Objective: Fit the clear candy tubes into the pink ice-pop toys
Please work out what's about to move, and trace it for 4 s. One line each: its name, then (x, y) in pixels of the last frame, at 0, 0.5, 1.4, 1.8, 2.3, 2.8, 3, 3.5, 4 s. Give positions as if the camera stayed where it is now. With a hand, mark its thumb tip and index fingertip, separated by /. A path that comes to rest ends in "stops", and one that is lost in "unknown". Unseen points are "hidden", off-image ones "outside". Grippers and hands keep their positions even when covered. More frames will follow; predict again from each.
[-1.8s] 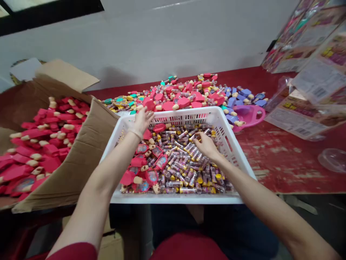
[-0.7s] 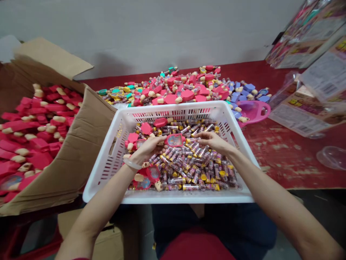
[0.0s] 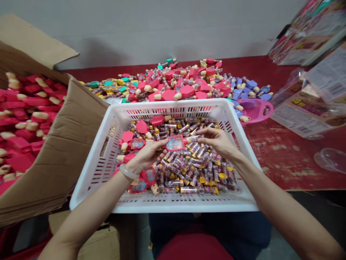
pink ice-pop toy: (174, 144) (174, 144) (187, 157) (193, 162) (186, 153) (180, 151) (176, 151) (180, 165) (184, 160)
clear candy tube with yellow cap: (194, 138) (191, 139) (204, 147) (210, 150) (203, 146) (196, 152) (192, 151) (196, 162) (198, 161)
left hand: (168, 140)/(166, 148) (168, 141)/(169, 144) (188, 160)/(184, 166) (185, 158)/(176, 175) (190, 162)/(186, 159) (174, 157)/(178, 146) (177, 157)/(173, 155) (181, 162)/(176, 172) (181, 166)/(182, 157)
right hand: (197, 140)/(196, 135) (197, 141)/(198, 136) (213, 121)/(208, 133) (219, 118)/(213, 132) (215, 121)/(209, 134) (193, 161)/(189, 153) (190, 155)/(189, 151) (193, 161)/(193, 160) (195, 163)/(196, 163)

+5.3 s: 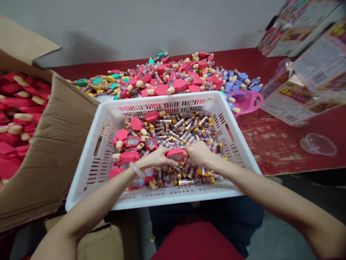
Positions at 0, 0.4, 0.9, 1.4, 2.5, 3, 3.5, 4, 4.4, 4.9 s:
pink ice-pop toy: (175, 155) (168, 151) (171, 149) (173, 146) (172, 155) (168, 155) (167, 154) (173, 154) (172, 155) (168, 153)
clear candy tube with yellow cap: (188, 153) (183, 149) (186, 150) (189, 152) (184, 156) (181, 156) (180, 155) (187, 157) (184, 157) (180, 154)
left hand: (176, 163)/(175, 161) (172, 159)/(165, 162) (166, 150)/(172, 144) (166, 146)/(175, 140) (168, 154)/(173, 149) (167, 160)/(170, 153) (171, 165)/(168, 158) (167, 153)/(176, 147) (170, 160)/(173, 152) (169, 160)/(170, 154)
right hand: (188, 155)/(189, 154) (182, 153)/(179, 146) (180, 146)/(183, 155) (181, 144)/(183, 161) (175, 160)/(181, 162) (175, 161)/(178, 158) (177, 159)/(178, 153) (178, 148)/(181, 163) (178, 159)/(180, 158) (177, 159)/(177, 153)

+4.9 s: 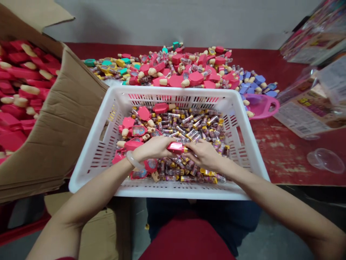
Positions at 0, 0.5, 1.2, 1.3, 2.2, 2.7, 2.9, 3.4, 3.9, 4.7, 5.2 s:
pink ice-pop toy: (175, 147) (175, 149) (175, 149) (174, 150) (182, 143) (178, 144) (178, 145) (173, 133) hidden hidden hidden
clear candy tube with yellow cap: (188, 150) (188, 151) (188, 152) (187, 151) (198, 152) (192, 150) (193, 149) (187, 134) hidden hidden hidden
pink ice-pop toy: (161, 108) (161, 108) (161, 108) (161, 108) (161, 108) (161, 108) (161, 108) (161, 108) (162, 111) (177, 126) (177, 140)
clear candy tube with yellow cap: hidden hidden hidden hidden hidden hidden hidden hidden (205, 129) (192, 129) (191, 140)
left hand: (176, 155)/(177, 148) (175, 160)/(170, 153) (177, 160)/(173, 152) (178, 160)/(172, 153) (174, 139)/(179, 136) (176, 147)/(175, 141) (175, 144)/(177, 139) (174, 137)/(166, 132) (170, 110)/(169, 107) (177, 129)/(172, 125) (181, 145)/(175, 139)
right hand: (185, 154)/(185, 149) (183, 156)/(184, 151) (185, 155)/(183, 148) (186, 152)/(184, 146) (189, 143)/(191, 154) (188, 150)/(188, 148) (189, 148)/(193, 156) (198, 132)/(200, 133) (206, 129)/(206, 128) (188, 131)/(185, 125) (190, 136)/(180, 120)

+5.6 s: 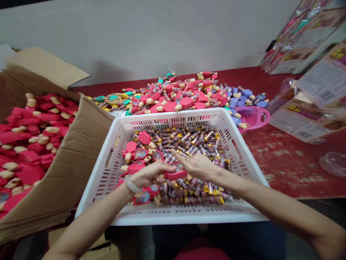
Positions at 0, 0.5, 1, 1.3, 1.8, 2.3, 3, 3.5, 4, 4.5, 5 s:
pink ice-pop toy: (175, 172) (180, 175) (185, 194) (185, 196) (163, 136) hidden hidden hidden hidden hidden hidden
clear candy tube with yellow cap: (190, 170) (196, 173) (202, 194) (200, 188) (178, 129) hidden hidden hidden hidden hidden hidden
pink ice-pop toy: (157, 156) (157, 156) (157, 156) (157, 156) (157, 156) (158, 159) (164, 160) (173, 169) (180, 174) (181, 174) (179, 177)
clear candy tube with yellow cap: hidden hidden hidden hidden hidden (178, 154) (185, 158) (190, 167) (194, 175) stops
left hand: (177, 167)/(171, 176) (185, 185)/(178, 178) (181, 198)/(187, 189) (190, 207)/(188, 209) (168, 144)/(164, 143) (157, 158)/(164, 153) (171, 168)/(165, 157) (180, 175)/(181, 162) (181, 182)/(183, 169) (172, 173)/(182, 166) (184, 184)/(178, 179)
right hand: (188, 163)/(172, 150) (196, 172)/(182, 153) (199, 209)/(208, 211) (205, 185)/(204, 186) (202, 153)/(201, 145) (178, 157)/(178, 155) (189, 158)/(188, 156) (191, 169)/(192, 169) (194, 180)/(197, 179) (189, 183)/(193, 184) (192, 174)/(192, 173)

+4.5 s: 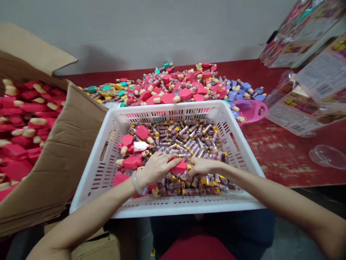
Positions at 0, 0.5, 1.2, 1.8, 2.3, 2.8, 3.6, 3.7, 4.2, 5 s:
pink ice-pop toy: (178, 167) (177, 170) (175, 166) (174, 161) (179, 168) (165, 150) hidden hidden hidden hidden
clear candy tube with yellow cap: (192, 167) (192, 168) (188, 165) (186, 158) (190, 167) (178, 148) hidden hidden hidden hidden
pink ice-pop toy: hidden hidden hidden hidden hidden hidden (146, 148) (150, 144) (168, 151) (177, 148)
left hand: (170, 166)/(180, 159) (182, 177)/(175, 172) (177, 176)/(176, 167) (175, 170)/(175, 163) (173, 170)/(179, 162) (166, 158)/(163, 154) (149, 157)/(152, 145) (155, 151)/(155, 140) (168, 139)/(168, 139) (172, 135)/(171, 136)
right hand: (187, 176)/(190, 176) (189, 167)/(189, 166) (188, 167)/(187, 165) (186, 161)/(186, 158) (187, 173)/(188, 170) (190, 157)/(185, 146) (186, 165)/(181, 157) (187, 160)/(181, 155) (178, 162)/(178, 156) (186, 156)/(187, 152)

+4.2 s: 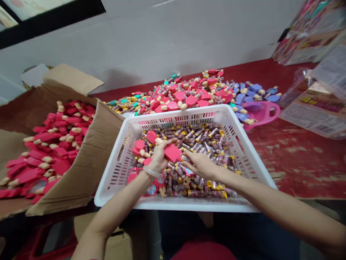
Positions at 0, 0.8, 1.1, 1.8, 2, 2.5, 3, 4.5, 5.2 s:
pink ice-pop toy: (172, 152) (180, 149) (179, 150) (183, 149) (182, 152) (184, 153) (183, 156) (170, 96) hidden
clear candy tube with yellow cap: (185, 158) (191, 155) (192, 156) (196, 157) (195, 160) (198, 160) (197, 162) (179, 84) hidden
pink ice-pop toy: (189, 170) (189, 170) (189, 170) (189, 170) (189, 170) (189, 170) (189, 170) (189, 170) (181, 157)
clear candy tube with yellow cap: hidden hidden hidden hidden hidden hidden hidden (206, 136) (203, 155)
left hand: (172, 141)/(172, 141) (175, 137)/(175, 139) (176, 138)/(174, 139) (180, 138)/(175, 139) (179, 138)/(174, 139) (179, 140)/(178, 143) (180, 142)/(180, 145) (177, 109)/(167, 94) (182, 153)/(182, 161)
right hand: (182, 163)/(182, 157) (188, 157)/(190, 153) (187, 158)/(188, 155) (184, 164)/(196, 171) (183, 169)/(189, 171) (193, 160)/(195, 157) (187, 169)/(193, 171) (204, 133)/(206, 137) (210, 165)/(208, 164)

